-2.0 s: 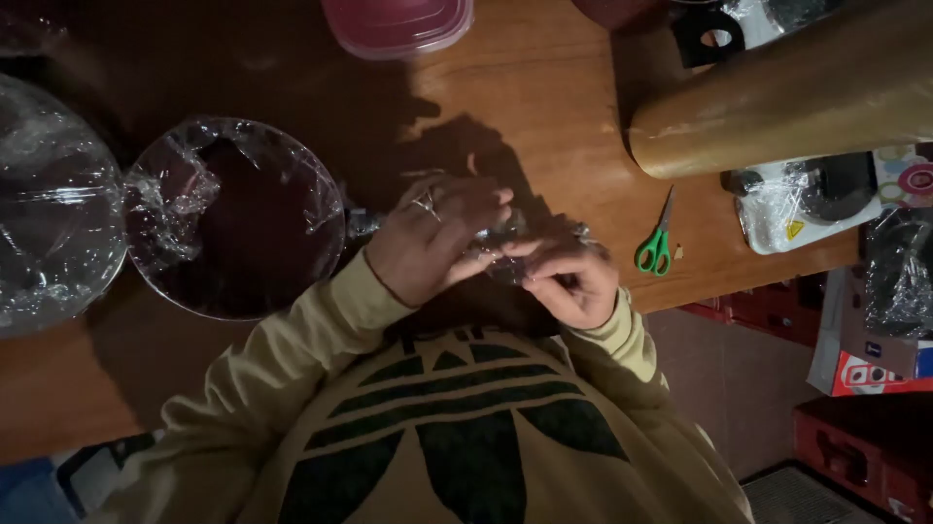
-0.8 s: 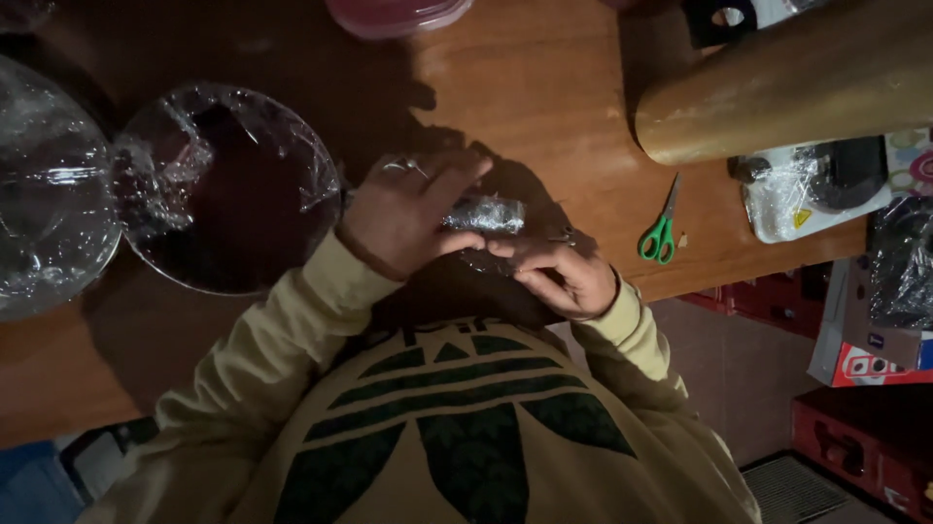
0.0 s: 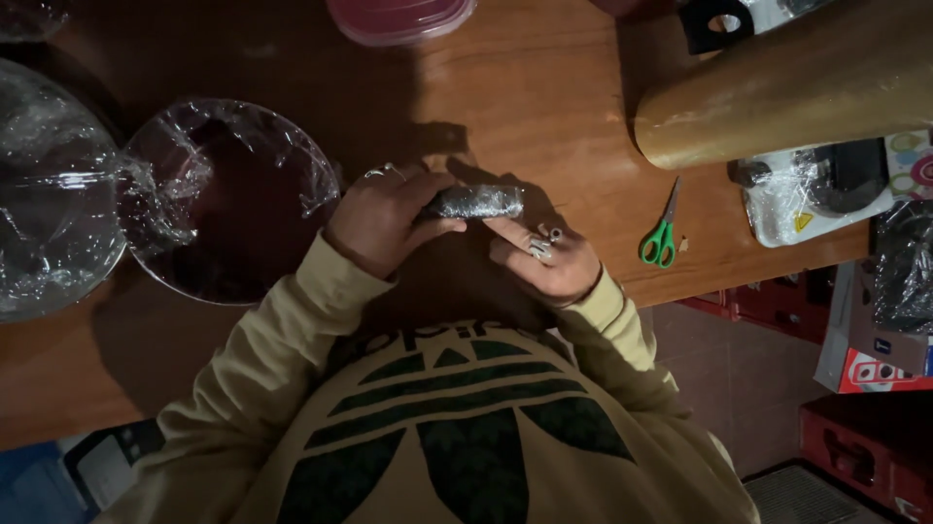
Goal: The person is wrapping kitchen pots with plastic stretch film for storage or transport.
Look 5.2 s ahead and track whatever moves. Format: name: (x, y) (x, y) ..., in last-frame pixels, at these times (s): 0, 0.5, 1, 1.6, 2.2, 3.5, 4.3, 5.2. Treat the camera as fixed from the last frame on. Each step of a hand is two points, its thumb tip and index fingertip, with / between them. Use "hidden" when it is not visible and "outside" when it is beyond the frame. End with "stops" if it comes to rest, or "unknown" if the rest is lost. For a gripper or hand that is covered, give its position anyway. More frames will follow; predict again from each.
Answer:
small dark red saucepan with film-wrapped handle: (233, 201) (234, 202) (240, 204) (250, 205) (248, 202) (244, 210) (235, 224) (240, 233)
left hand: (464, 228)/(452, 180) (460, 219)/(450, 177) (454, 228)/(451, 164) (475, 231)/(458, 156) (473, 239)/(458, 165) (464, 234)/(476, 175) (502, 228)/(494, 172) (511, 240)/(488, 177)
right hand: (505, 250)/(500, 248) (498, 274)/(499, 258) (541, 208)/(474, 226) (528, 201)/(491, 201) (515, 221)/(484, 197) (509, 253)/(508, 183) (526, 187)/(505, 221) (510, 185)/(483, 219)

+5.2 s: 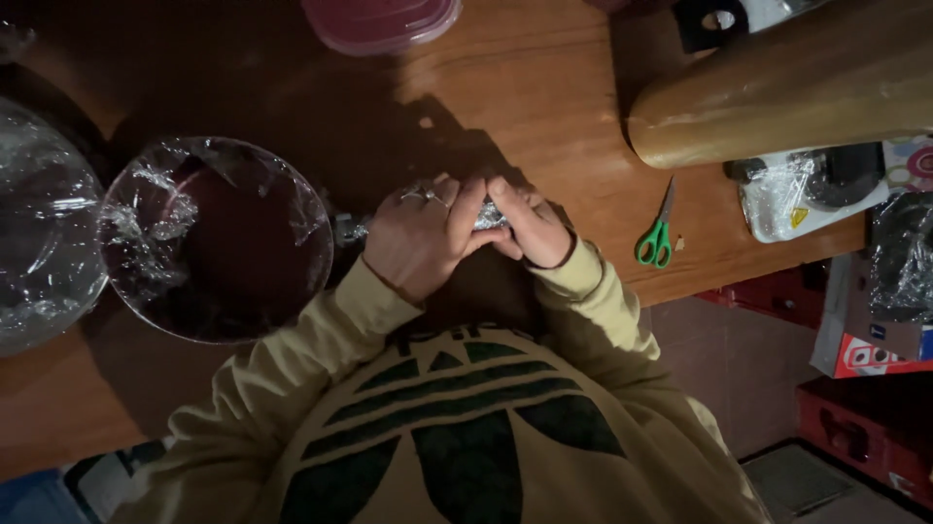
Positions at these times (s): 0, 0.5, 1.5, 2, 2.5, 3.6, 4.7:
small dark red saucepan with film-wrapped handle: (222, 239) (223, 244) (224, 245) (225, 241) (222, 241) (225, 240) (241, 228)
left hand: (503, 238)/(478, 174) (497, 240)/(485, 173) (500, 250)/(468, 180) (497, 249)/(455, 203) (498, 246)/(458, 192) (497, 242)/(459, 186) (505, 253)/(467, 215)
right hand: (501, 180)/(475, 215) (515, 176)/(484, 218) (651, 206)/(589, 101) (626, 157)/(538, 70) (516, 122)/(447, 76) (569, 122)/(529, 60) (502, 205)/(497, 163)

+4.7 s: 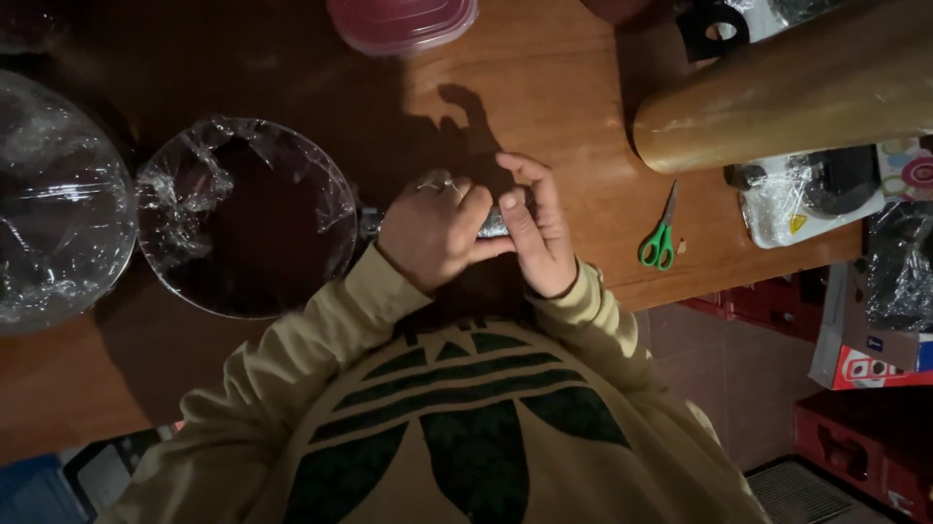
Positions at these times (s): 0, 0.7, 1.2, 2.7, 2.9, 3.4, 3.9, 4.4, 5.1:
small dark red saucepan with film-wrapped handle: (251, 218) (295, 191) (297, 186) (429, 232) (441, 226) (438, 223) (428, 215) (416, 164) (416, 164)
pink plastic food container with lid: (401, 23) (401, 23) (401, 23) (401, 23) (401, 23) (401, 23) (401, 23) (401, 23) outside
left hand: (511, 251)/(473, 212) (464, 234)/(462, 181) (471, 204)/(474, 187) (353, 192)/(363, 161) (373, 180)/(362, 161) (393, 193)/(340, 136) (345, 181)/(333, 166) (338, 78)/(299, 31) outside
right hand: (508, 202)/(504, 161) (541, 196)/(555, 149) (520, 209)/(508, 190) (529, 185)/(555, 137) (542, 176)/(568, 144) (551, 182)/(595, 163) (515, 180)/(515, 185) (524, 72)/(532, 65) outside

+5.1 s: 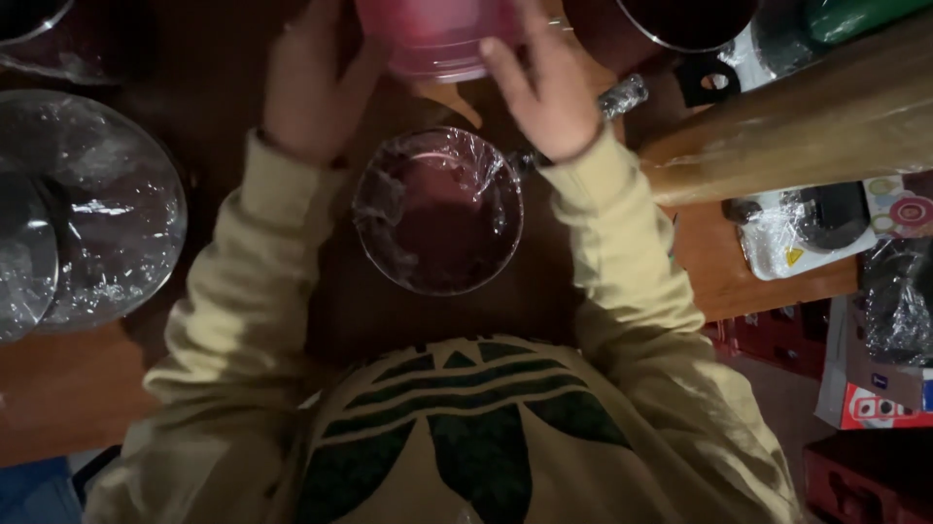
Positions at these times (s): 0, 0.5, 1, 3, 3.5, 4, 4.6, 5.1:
pink plastic food container with lid: (439, 35) (447, 203) (445, 217) (408, 165) (408, 165) (408, 165) hidden hidden
small film-wrapped glass lid with black knob: (23, 259) (23, 259) (23, 259) (23, 259) hidden hidden (384, 177) (392, 174)
left hand: (384, 42)/outside (419, 259)/(380, 167) (414, 273)/(384, 195) (297, 211)/(205, 138) unknown
right hand: (487, 48)/outside (492, 250)/(510, 184) (481, 264)/(502, 198) (613, 143)/(529, 139) (670, 162)/(596, 135) (699, 180)/(626, 145) (693, 201)/(623, 162) (675, 198)/(607, 161)

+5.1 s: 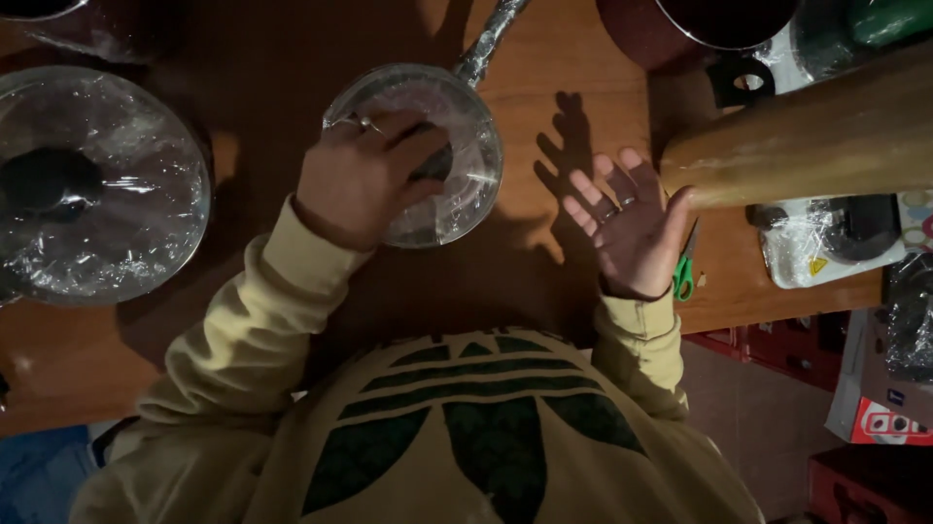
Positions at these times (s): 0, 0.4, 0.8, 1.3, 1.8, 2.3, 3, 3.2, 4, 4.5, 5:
small dark red saucepan with film-wrapped handle: (417, 157) (417, 157) (435, 110) (419, 86) (424, 119) stops
pink plastic food container with lid: (421, 144) (421, 144) (421, 144) (421, 144) (421, 144) (421, 144) (421, 144) (421, 144) (421, 144) (409, 130) (408, 128)
small film-wrapped glass lid with black knob: (413, 154) (414, 136) (434, 134) (428, 129) (418, 124) (418, 124) (418, 124) (402, 129) (317, 92) (237, 129) (248, 122)
left hand: (434, 193)/(440, 139) (349, 119)/(321, 66) (357, 91)/(361, 63) (351, 101)/(361, 71) (321, 81)/(332, 53) (200, 134)/(262, 103) (394, 173)/(319, 83) (433, 174)/(400, 88) (281, 120)/(258, 75) (198, 181)/(180, 147) (204, 154)/(199, 113)
right hand: (693, 193)/(624, 155) (533, 179)/(549, 108) (422, 179)/(432, 83) (418, 173)/(430, 92) (594, 123)/(542, 73) (631, 121)/(542, 111) (613, 139)/(519, 123) (626, 141)/(532, 118) (518, 175)/(525, 108) (457, 146)/(486, 116) (441, 142)/(480, 104)

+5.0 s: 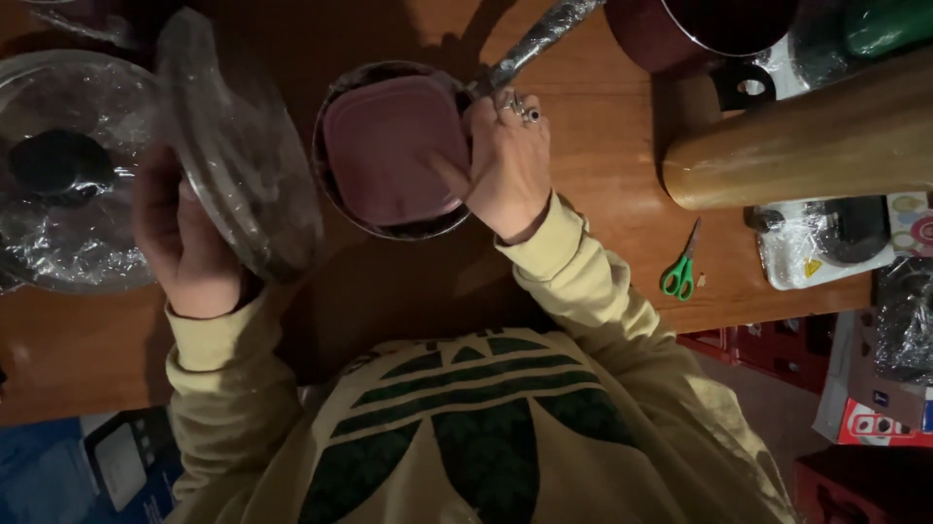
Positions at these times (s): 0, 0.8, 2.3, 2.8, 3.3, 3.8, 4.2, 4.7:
pink plastic food container with lid: (397, 150) (409, 135) (658, 120) (656, 115) (646, 112) (607, 124) (538, 94) (551, 84)
small film-wrapped glass lid with black knob: (236, 148) (242, 139) (384, 168) (379, 167) (393, 151) (409, 139) stops
left hand: (192, 181)/(187, 139) (207, 182)/(173, 135) (411, 198)/(391, 132) (406, 194)/(386, 129) (423, 183)/(392, 107) (434, 187)/(360, 70) (304, 125)/(300, 69) (363, 68)/(362, 53)
right hand: (433, 157)/(471, 119) (460, 149)/(484, 117) (701, 161)/(721, 147) (702, 159)/(718, 148) (692, 158)/(709, 139) (653, 157)/(668, 136) (595, 120)/(614, 57) (607, 111)/(622, 51)

